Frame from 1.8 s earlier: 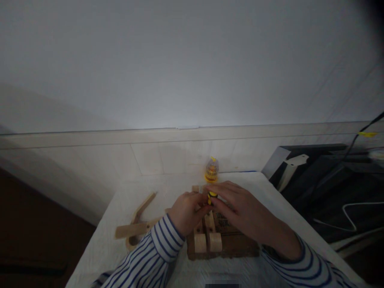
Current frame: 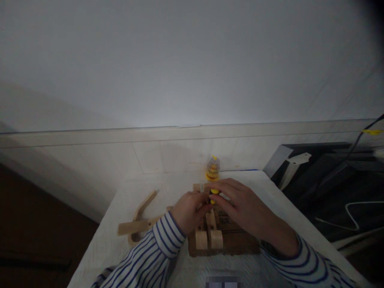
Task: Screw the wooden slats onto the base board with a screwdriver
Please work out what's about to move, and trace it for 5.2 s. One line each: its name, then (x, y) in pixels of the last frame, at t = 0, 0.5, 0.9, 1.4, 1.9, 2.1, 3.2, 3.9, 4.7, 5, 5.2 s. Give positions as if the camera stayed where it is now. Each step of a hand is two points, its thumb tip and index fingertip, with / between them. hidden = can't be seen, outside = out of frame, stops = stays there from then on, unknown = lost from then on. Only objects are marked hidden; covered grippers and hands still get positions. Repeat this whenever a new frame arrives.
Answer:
left hand: (212, 205)/(214, 203) (210, 205)/(215, 205) (212, 206)/(214, 195) (210, 205)/(210, 204) (210, 205)/(215, 203) (209, 205)/(215, 204) (210, 206)/(211, 202) (208, 206)/(215, 195) (212, 207)/(210, 205) (210, 206)/(213, 205) (211, 207)/(215, 206)

